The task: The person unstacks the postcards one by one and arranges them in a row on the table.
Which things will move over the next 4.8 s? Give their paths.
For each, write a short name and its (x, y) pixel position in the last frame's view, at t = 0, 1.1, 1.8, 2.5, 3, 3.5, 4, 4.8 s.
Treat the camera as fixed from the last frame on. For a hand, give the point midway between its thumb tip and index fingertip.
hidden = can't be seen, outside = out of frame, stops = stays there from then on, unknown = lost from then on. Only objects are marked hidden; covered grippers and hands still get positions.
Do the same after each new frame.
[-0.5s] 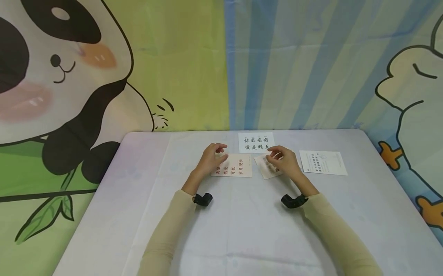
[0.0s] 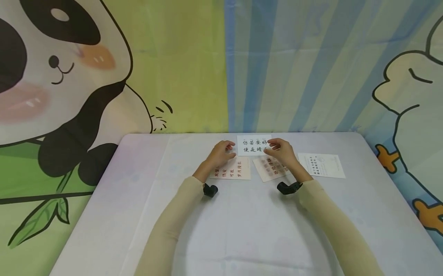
white postcard with large black characters: (255, 145) (254, 145) (251, 141) (251, 141) (248, 144) (244, 149) (242, 153) (228, 160)
left hand: (234, 149) (235, 147) (231, 144) (231, 144) (230, 148) (227, 154) (224, 159) (210, 166)
right hand: (265, 146) (270, 143) (268, 140) (267, 143) (265, 149) (262, 155) (260, 159) (246, 168)

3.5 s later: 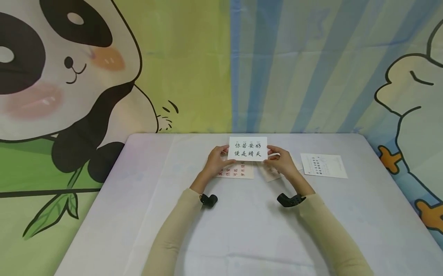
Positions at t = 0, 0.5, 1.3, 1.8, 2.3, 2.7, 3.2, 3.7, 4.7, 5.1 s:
white postcard with large black characters: (248, 149) (246, 153) (232, 159) (221, 163) (210, 164) (200, 165) (193, 167) stops
left hand: (230, 154) (227, 158) (214, 165) (203, 170) (191, 169) (182, 171) (174, 173) (175, 171) (186, 167) (206, 169)
right hand: (265, 154) (263, 159) (249, 167) (238, 171) (227, 173) (217, 174) (209, 174) (206, 175) (225, 169) (235, 170)

